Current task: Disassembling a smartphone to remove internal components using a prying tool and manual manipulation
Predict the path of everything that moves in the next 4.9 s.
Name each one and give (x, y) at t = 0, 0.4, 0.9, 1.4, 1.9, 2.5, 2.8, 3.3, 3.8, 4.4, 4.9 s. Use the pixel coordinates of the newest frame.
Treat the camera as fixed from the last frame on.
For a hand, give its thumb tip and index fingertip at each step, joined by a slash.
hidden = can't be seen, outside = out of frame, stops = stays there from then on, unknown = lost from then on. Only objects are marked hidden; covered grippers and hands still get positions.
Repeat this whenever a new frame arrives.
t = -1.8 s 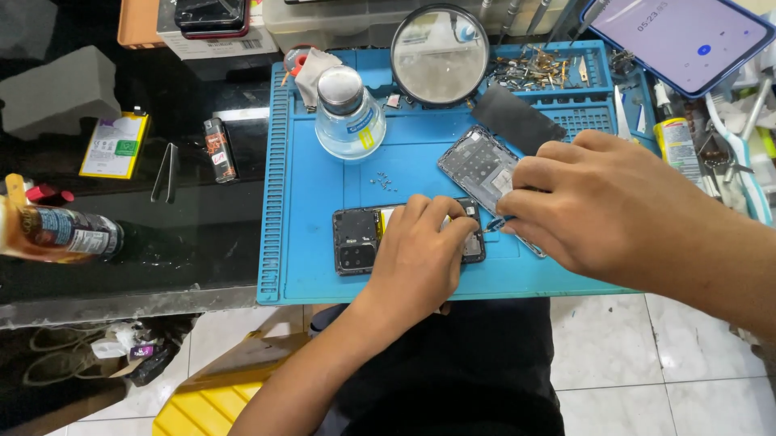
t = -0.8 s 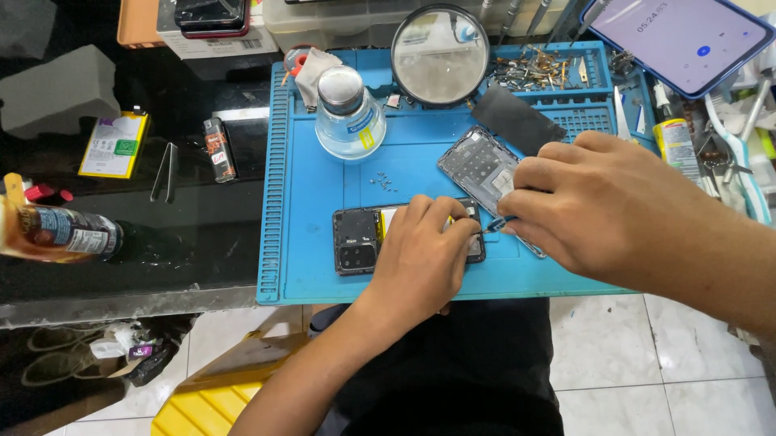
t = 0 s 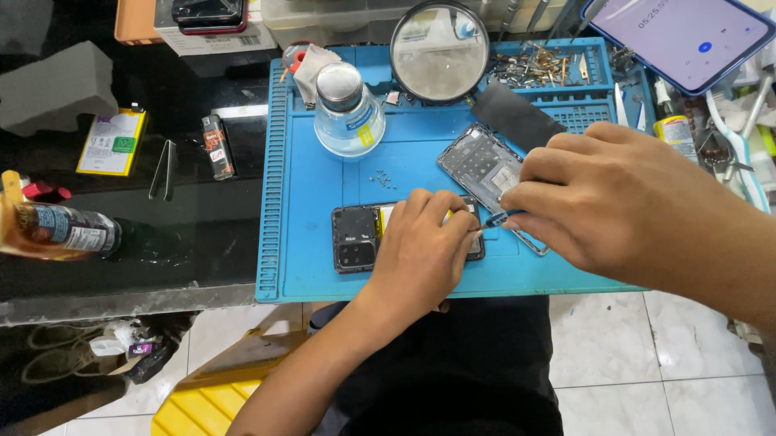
blue precision screwdriver: (500, 218) (509, 219) (501, 233) (499, 233) (501, 237) (510, 243) (504, 244) (485, 252) (491, 245) stops
left hand: (476, 228)/(468, 229) (368, 170)/(370, 168) (355, 172)/(373, 153) (375, 170)/(376, 155) (404, 187)/(406, 166) (469, 277)/(473, 246) (470, 276)/(474, 249) stops
right hand: (512, 223)/(529, 215) (530, 227)/(530, 205) (523, 244)/(517, 225) (516, 242)/(513, 227) (521, 246)/(514, 227) (531, 252)/(530, 236) (523, 252)/(524, 235) (494, 250)/(542, 241) (495, 253)/(523, 239) (508, 236)/(509, 232) (511, 256)/(492, 229)

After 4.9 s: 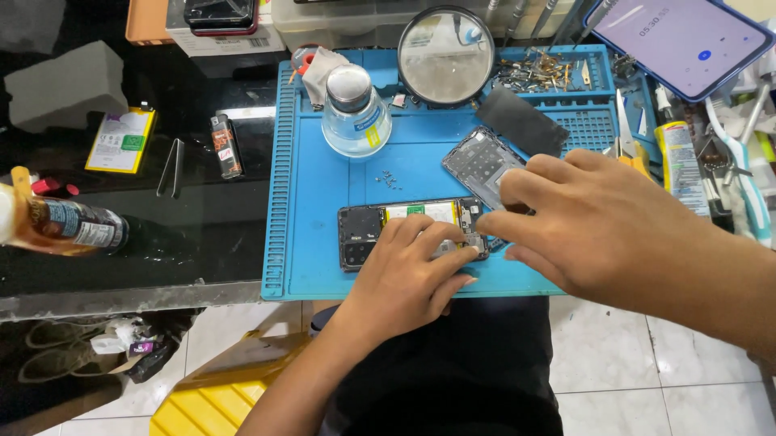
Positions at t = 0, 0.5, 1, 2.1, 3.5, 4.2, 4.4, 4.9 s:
left hand: (470, 275)/(473, 251) (471, 274)/(474, 249) (470, 274)/(473, 250) (472, 275)/(475, 250) (474, 273)/(475, 245) (474, 272)/(474, 245) (491, 289)/(484, 282) (479, 264)/(475, 246)
right hand: (514, 256)/(496, 230) (512, 260)/(524, 234) (515, 258)/(518, 229) (508, 249)/(554, 236) (508, 244)/(554, 246) (511, 254)/(537, 235) (515, 259)/(531, 241) (524, 261)/(516, 234)

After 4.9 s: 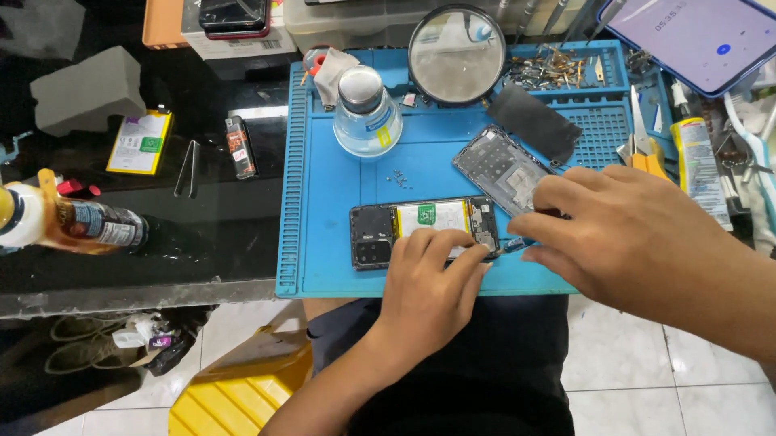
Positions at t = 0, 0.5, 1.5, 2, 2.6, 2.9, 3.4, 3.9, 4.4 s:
left hand: (488, 263)/(483, 246) (488, 260)/(486, 247) (493, 259)/(490, 245) (493, 262)/(491, 243) (492, 262)/(490, 243) (493, 261)/(490, 244) (497, 260)/(490, 244) (416, 222)/(416, 217) (390, 190)/(396, 184)
right hand: (532, 261)/(525, 233) (533, 256)/(535, 246) (536, 252)/(542, 244) (539, 255)/(542, 244) (519, 264)/(542, 231) (521, 252)/(549, 240) (532, 258)/(534, 242) (519, 257)/(525, 240) (513, 258)/(527, 246)

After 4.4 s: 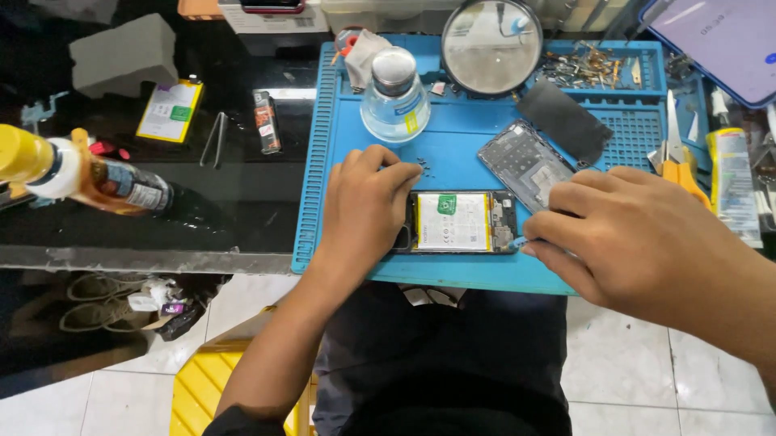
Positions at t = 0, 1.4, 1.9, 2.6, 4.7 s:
left hand: (412, 177)/(418, 171) (439, 194)/(439, 171) (427, 228)/(430, 210) (422, 227)/(426, 211) outside
right hand: (532, 253)/(547, 242) (516, 251)/(544, 240) (514, 244)/(510, 224) (510, 252)/(544, 235) (515, 244)/(555, 237)

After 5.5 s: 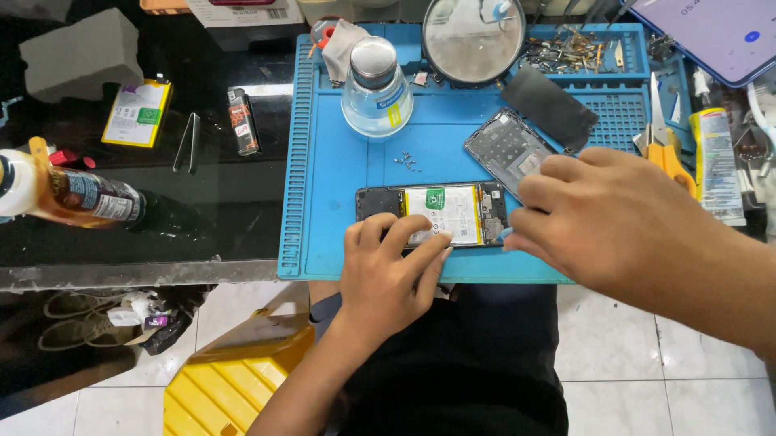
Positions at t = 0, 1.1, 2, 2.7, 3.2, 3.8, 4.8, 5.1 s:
blue precision screwdriver: (506, 234) (520, 230) (533, 220) (537, 219) (538, 219) (547, 213) stops
left hand: (443, 248)/(445, 237) (451, 247)/(450, 235) (475, 230)/(478, 237) (476, 234)/(479, 236) (479, 228)/(482, 229) (477, 233)/(485, 229) (475, 235)/(482, 232) (469, 237)/(488, 227)
right hand: (515, 248)/(539, 230) (541, 240)/(515, 239) (563, 233)/(557, 214) (563, 233)/(560, 212) (562, 235)/(562, 213) (558, 229)/(562, 206) (561, 229)/(566, 206) (557, 233)/(559, 210)

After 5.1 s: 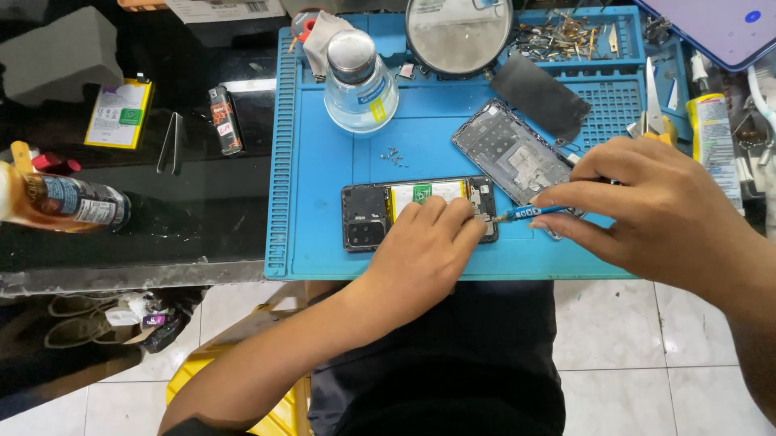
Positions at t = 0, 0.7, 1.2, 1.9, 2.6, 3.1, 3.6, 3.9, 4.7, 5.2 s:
blue precision screwdriver: (532, 212) (539, 212) (538, 212) (539, 215) (539, 223) (522, 227) (507, 229) (506, 228) (515, 215) hidden
left hand: (457, 235)/(475, 225) (460, 230)/(465, 234) (473, 229)/(471, 233) (466, 218)/(467, 234) (495, 335)/(481, 318) (412, 331)/(417, 313) (423, 332)/(420, 313) (422, 331)/(423, 309) (443, 331)/(441, 308) (455, 290)/(449, 285)
right hand: (545, 230)/(547, 206) (550, 228)/(551, 205) (548, 228)/(553, 205) (551, 232)/(554, 207) (550, 239)/(551, 216) (534, 242)/(536, 222) (517, 241)/(524, 225) (518, 240)/(524, 222) (533, 227)/(492, 229) (513, 236)/(490, 221)

